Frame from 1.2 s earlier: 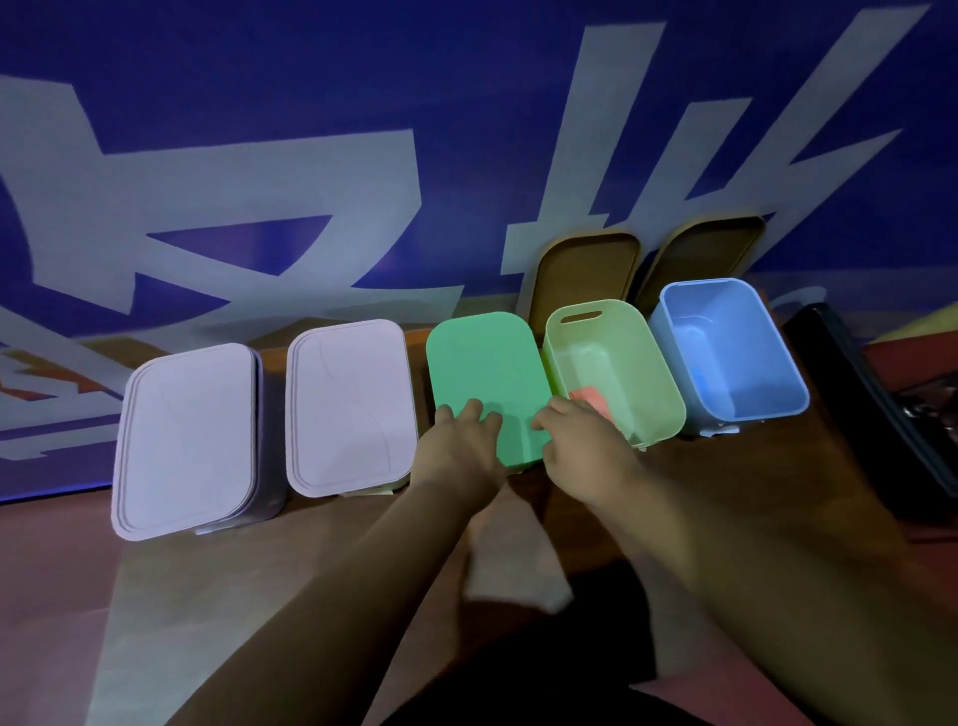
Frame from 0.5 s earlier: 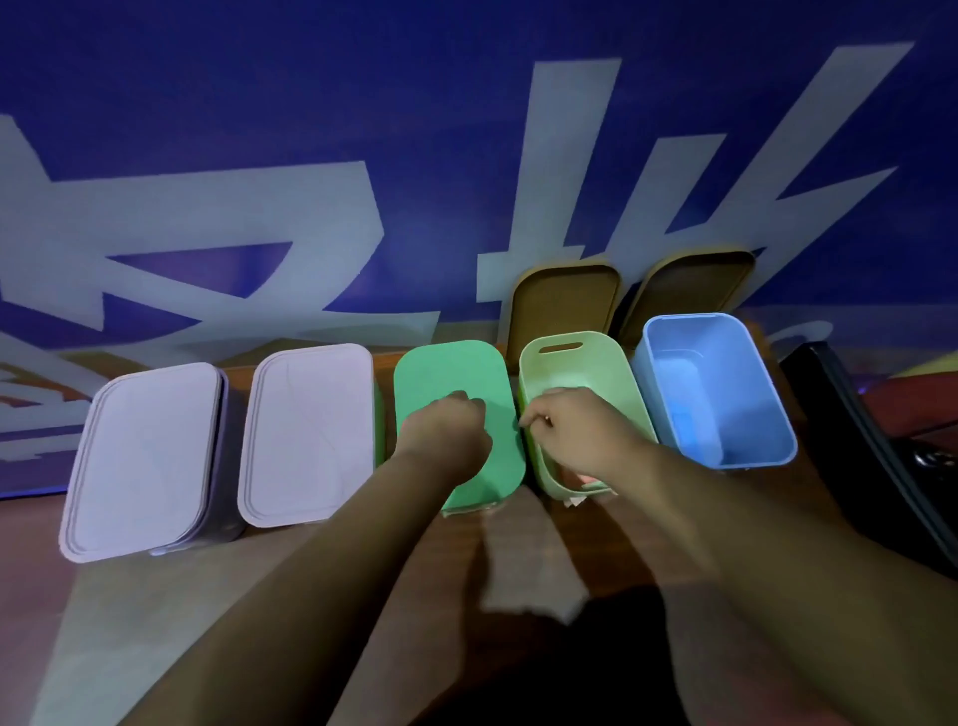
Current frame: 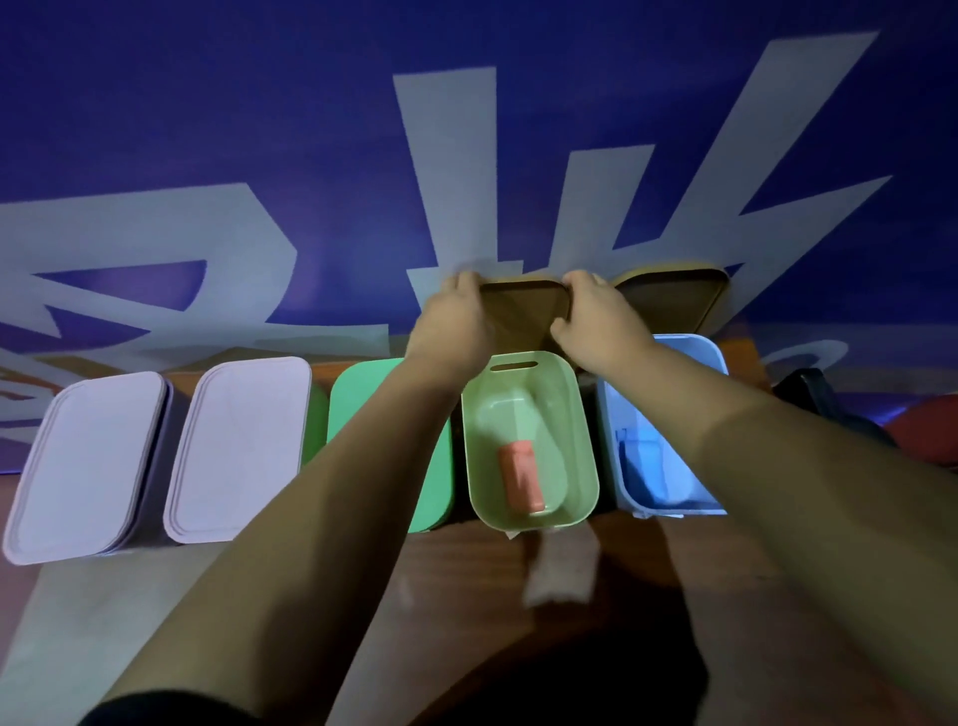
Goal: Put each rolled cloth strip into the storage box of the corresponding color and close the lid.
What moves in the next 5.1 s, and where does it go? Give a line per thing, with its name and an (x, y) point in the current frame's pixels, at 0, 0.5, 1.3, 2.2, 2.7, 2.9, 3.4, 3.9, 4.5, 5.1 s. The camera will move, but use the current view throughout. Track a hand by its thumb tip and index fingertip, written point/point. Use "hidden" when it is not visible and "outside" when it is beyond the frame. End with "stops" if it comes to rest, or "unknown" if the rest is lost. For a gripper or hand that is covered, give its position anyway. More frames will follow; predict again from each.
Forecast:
brown plastic lid: (524, 322) (527, 359) (532, 443) (535, 445) (530, 448) (530, 450) (524, 448) (540, 447) stops
brown plastic lid: (669, 307) (669, 307) (669, 307) (669, 307) (669, 307) (669, 307) (669, 307) (669, 307) (665, 307) (676, 336)
left hand: (476, 317)/(479, 280) (490, 360)/(480, 357) (511, 541)/(518, 508) (530, 535)/(492, 465) (520, 542)/(500, 490) (521, 538)/(501, 488) (512, 493)/(498, 422) (533, 464)/(503, 407) (640, 303)/(638, 274) (658, 338)/(656, 339)
right hand: (560, 318)/(564, 282) (575, 364)/(567, 355) (593, 532)/(583, 511) (587, 525)/(588, 511) (588, 531)/(587, 521) (591, 529)/(585, 517) (557, 521)/(572, 497) (580, 481)/(574, 464) (736, 310)/(738, 279) (757, 345)/(753, 336)

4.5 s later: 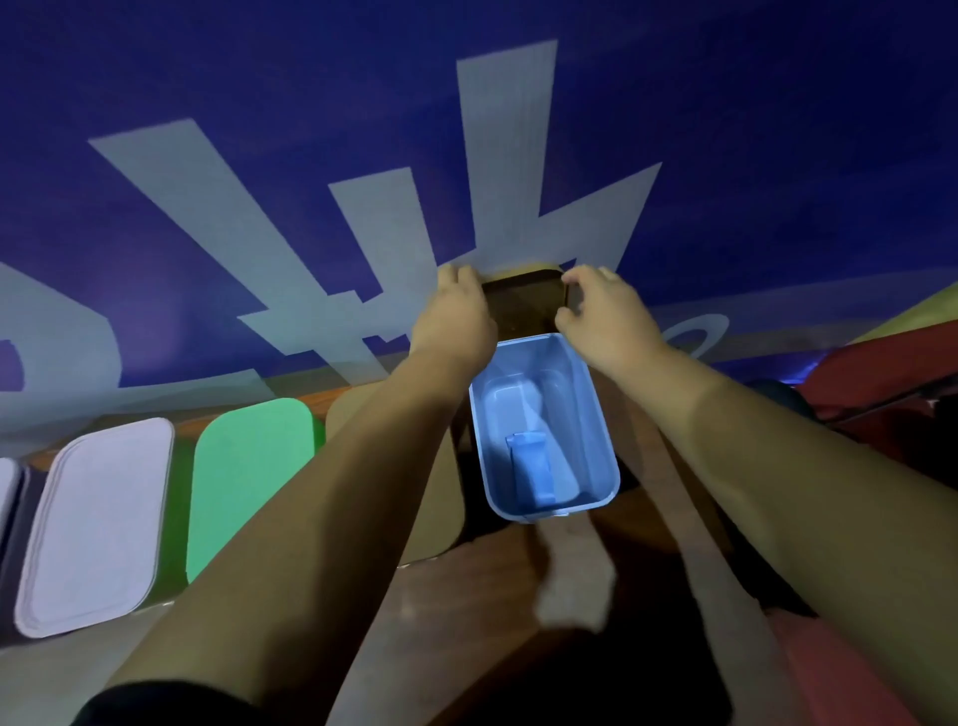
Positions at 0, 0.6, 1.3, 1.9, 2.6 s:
brown plastic lid: (522, 310) (532, 339) (537, 421) stops
left hand: (475, 314)/(471, 285) (485, 347)/(487, 348) (505, 519)/(507, 490) stops
right hand: (563, 307)/(565, 276) (578, 340)/(573, 331) (593, 504)/(597, 480) (596, 510)/(603, 489) (596, 510)/(605, 485)

